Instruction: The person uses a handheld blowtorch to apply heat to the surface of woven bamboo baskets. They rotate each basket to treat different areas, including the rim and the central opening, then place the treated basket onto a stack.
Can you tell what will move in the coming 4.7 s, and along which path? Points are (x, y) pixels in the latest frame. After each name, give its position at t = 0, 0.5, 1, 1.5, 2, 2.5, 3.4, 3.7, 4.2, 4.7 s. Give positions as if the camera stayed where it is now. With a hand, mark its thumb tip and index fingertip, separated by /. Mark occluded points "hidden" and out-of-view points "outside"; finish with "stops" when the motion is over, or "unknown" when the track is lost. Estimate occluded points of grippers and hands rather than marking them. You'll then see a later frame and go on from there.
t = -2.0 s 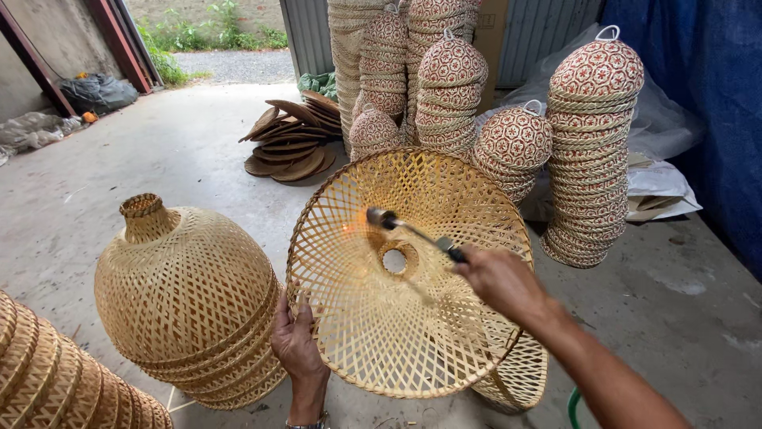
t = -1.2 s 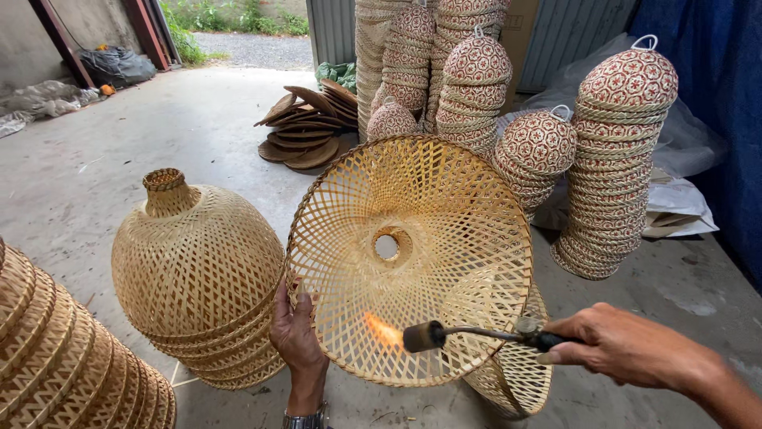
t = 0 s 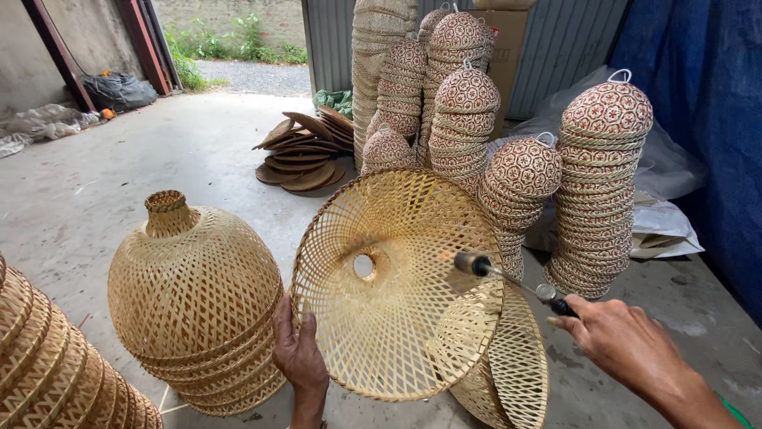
woven bamboo basket with narrow neck: (395, 282) (416, 298) (432, 305) (441, 308) (430, 298) (397, 276) (441, 320) (473, 336) (483, 357) (497, 380)
handheld gas blowtorch with green hose: (524, 286) (479, 262) (456, 268) (427, 303) (432, 331) (504, 375) (629, 268) (653, 275) (665, 284) (627, 283)
left hand: (307, 314)/(288, 295) (317, 313)/(303, 295) (322, 313)/(311, 294) (326, 315)/(317, 295) (320, 314)/(309, 293) (305, 308)/(293, 289) (318, 314)/(312, 298) (333, 321)/(330, 303) (344, 336)/(336, 316) (480, 370)/(479, 370)
right hand: (560, 320)/(572, 316) (513, 305)/(518, 279) (489, 314)/(493, 292) (471, 344)/(468, 343) (482, 368)/(484, 375) (553, 410)/(554, 406) (610, 343)/(616, 353) (633, 352)/(632, 353) (638, 364)/(637, 360) (618, 363)/(622, 377)

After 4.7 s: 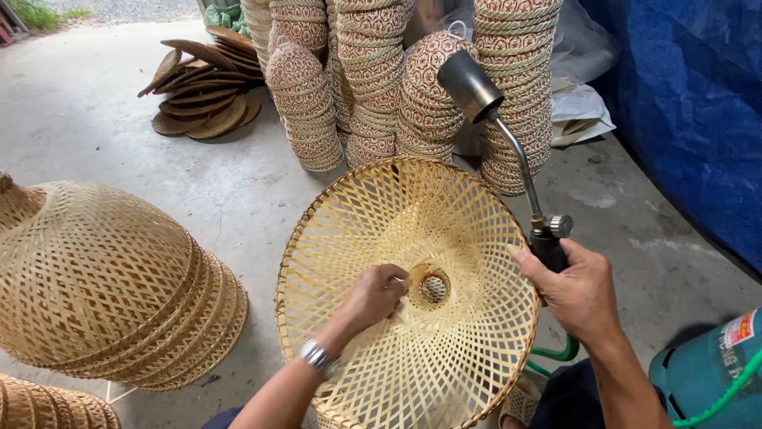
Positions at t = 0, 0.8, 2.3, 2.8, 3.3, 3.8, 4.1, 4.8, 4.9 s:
woven bamboo basket with narrow neck: (410, 294) (392, 309) (392, 313) (382, 323) (381, 322) (385, 323) (387, 322) (379, 322) (379, 318)
handheld gas blowtorch with green hose: (524, 173) (511, 201) (515, 202) (510, 201) (504, 199) (493, 201) (496, 200) (492, 202) (498, 198)
left hand: (404, 284)/(405, 284) (413, 283)/(409, 277) (403, 298)/(403, 305) (384, 307)/(381, 319) (381, 306)/(380, 310) (399, 303)/(398, 307) (400, 327)/(400, 304) (393, 297)/(383, 299) (391, 294)/(381, 295)
right hand: (516, 253)/(522, 265) (514, 287)/(517, 284) (522, 283)/(523, 282) (518, 282)/(521, 292) (515, 281)/(517, 289) (510, 285)/(511, 292) (510, 284)/(514, 294) (508, 287)/(513, 298) (510, 285)/(512, 291)

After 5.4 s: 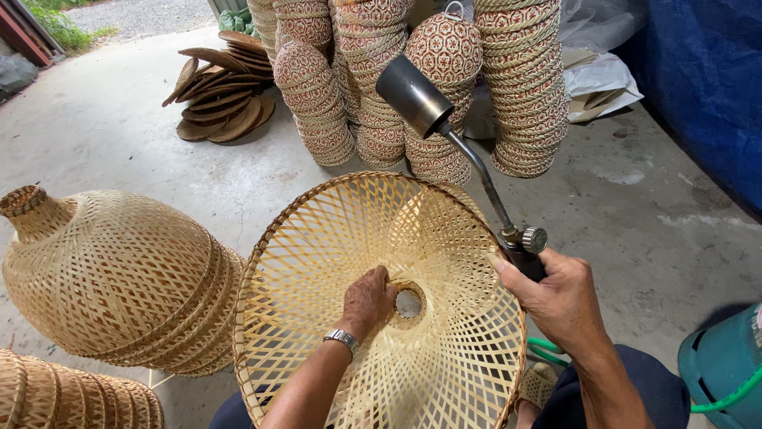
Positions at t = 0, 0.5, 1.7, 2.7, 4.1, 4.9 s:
woven bamboo basket with narrow neck: (381, 306) (381, 309) (386, 297) (376, 299) (381, 245) (278, 213)
handheld gas blowtorch with green hose: (485, 179) (479, 182) (486, 175) (473, 189) (499, 130) (434, 253)
left hand: (393, 287)/(384, 282) (405, 288)/(396, 280) (405, 289)/(412, 284) (393, 259)/(395, 267) (375, 365)/(373, 352) (214, 263)/(231, 262)
right hand: (498, 264)/(499, 269) (496, 269)/(498, 274) (497, 260)/(501, 266) (493, 275)/(491, 275) (491, 206)/(493, 220) (486, 298)/(489, 274)

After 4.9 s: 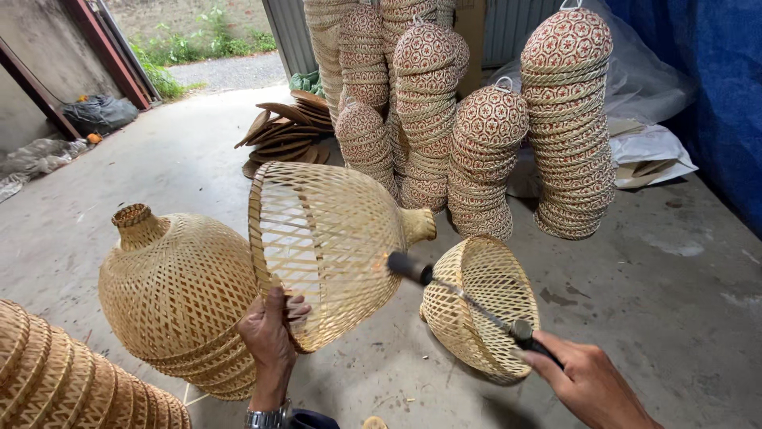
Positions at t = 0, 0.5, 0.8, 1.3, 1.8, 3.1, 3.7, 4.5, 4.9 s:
woven bamboo basket with narrow neck: (333, 250) (327, 243) (346, 255) (363, 273) (377, 277) (358, 283) (334, 216) (339, 230) (344, 250)
handheld gas blowtorch with green hose: (474, 304) (459, 295) (462, 287) (452, 312) (524, 287) (587, 254) (555, 280) (494, 316) (478, 341)
left hand: (275, 288)/(287, 290) (256, 284)/(270, 293) (265, 282)/(273, 292) (290, 283)/(305, 292) (301, 268)/(306, 272) (264, 290)/(294, 280) (261, 295)/(271, 278) (257, 294)/(275, 289) (258, 293)/(281, 294)
right hand: (526, 355)/(528, 332) (521, 343)/(515, 318) (526, 332)/(517, 304) (517, 357)/(513, 315) (596, 340)/(599, 318) (667, 303)/(662, 288) (622, 324)/(624, 313) (550, 359)/(541, 340) (541, 379)/(529, 355)

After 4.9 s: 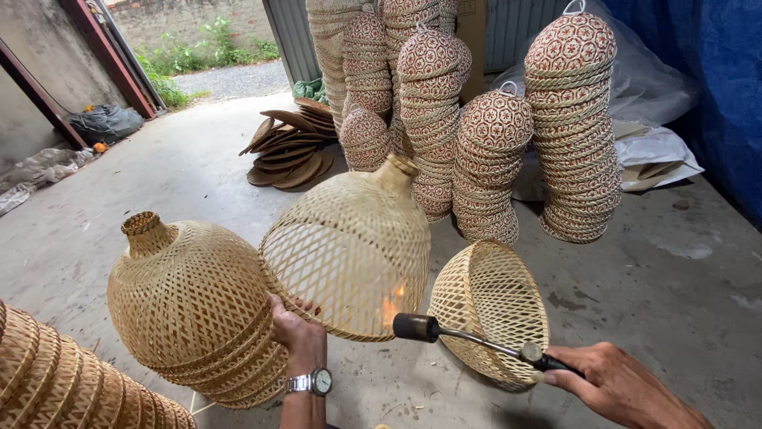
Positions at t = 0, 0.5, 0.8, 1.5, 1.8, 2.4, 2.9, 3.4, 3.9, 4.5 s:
woven bamboo basket with narrow neck: (349, 253) (378, 276) (388, 281) (383, 295) (389, 298) (402, 340) (397, 345) (351, 296) (375, 339) (379, 337)
handheld gas blowtorch with green hose: (486, 342) (469, 326) (472, 285) (483, 291) (454, 290) (452, 311) (491, 291) (484, 300) (498, 285) (555, 283)
left hand: (264, 297)/(287, 298) (326, 289)/(343, 296) (340, 298)/(352, 310) (317, 298)/(333, 292) (315, 301)/(323, 294) (296, 297)/(322, 294) (369, 357)/(345, 340) (357, 295)/(350, 283) (339, 294)/(340, 285) (313, 296)/(314, 293)
right hand: (550, 379)/(537, 356) (530, 360)/(520, 342) (523, 320)/(523, 314) (541, 334)/(541, 321) (512, 329)/(513, 317) (517, 344)/(508, 328) (555, 336)/(556, 318) (548, 333)/(548, 315) (558, 320)/(562, 312) (628, 323)/(621, 314)

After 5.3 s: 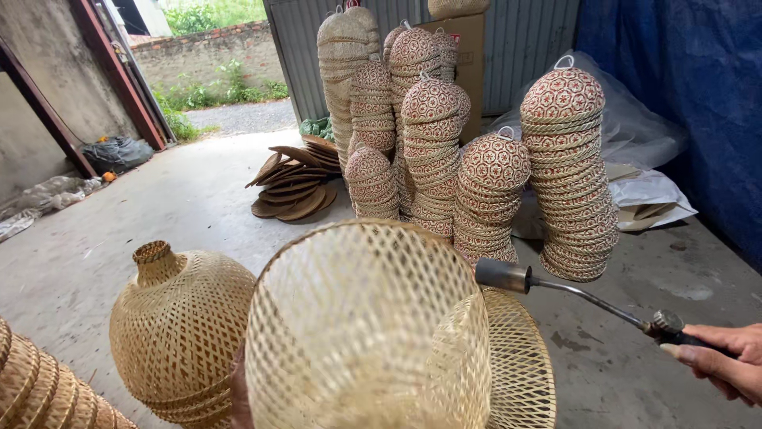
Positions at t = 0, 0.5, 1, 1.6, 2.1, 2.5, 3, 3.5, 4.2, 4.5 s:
woven bamboo basket with narrow neck: (369, 334) (341, 282) (341, 229) (352, 260) (368, 329) (384, 327) (359, 312) (341, 309) (335, 310) (320, 312)
handheld gas blowtorch with green hose: (592, 299) (584, 301) (527, 351) (489, 364) (458, 338) (524, 348) (525, 350) (554, 334) (500, 336) (536, 316)
left hand: (262, 344)/(272, 335) (273, 347)/(285, 336) (269, 318)/(284, 306) (297, 310)/(304, 295) (330, 343)/(351, 334) (337, 340)/(333, 338) (292, 332)/(288, 337) (243, 340)/(242, 344) (254, 333)/(253, 340) (229, 338)/(228, 345)
right hand: (679, 351)/(673, 349) (666, 355)/(657, 345) (595, 396)/(594, 373) (555, 410)/(551, 391) (517, 369)/(519, 369) (589, 390)/(584, 389) (586, 384)/(590, 388) (617, 369)/(616, 371) (561, 366)/(556, 357) (597, 358)/(598, 350)

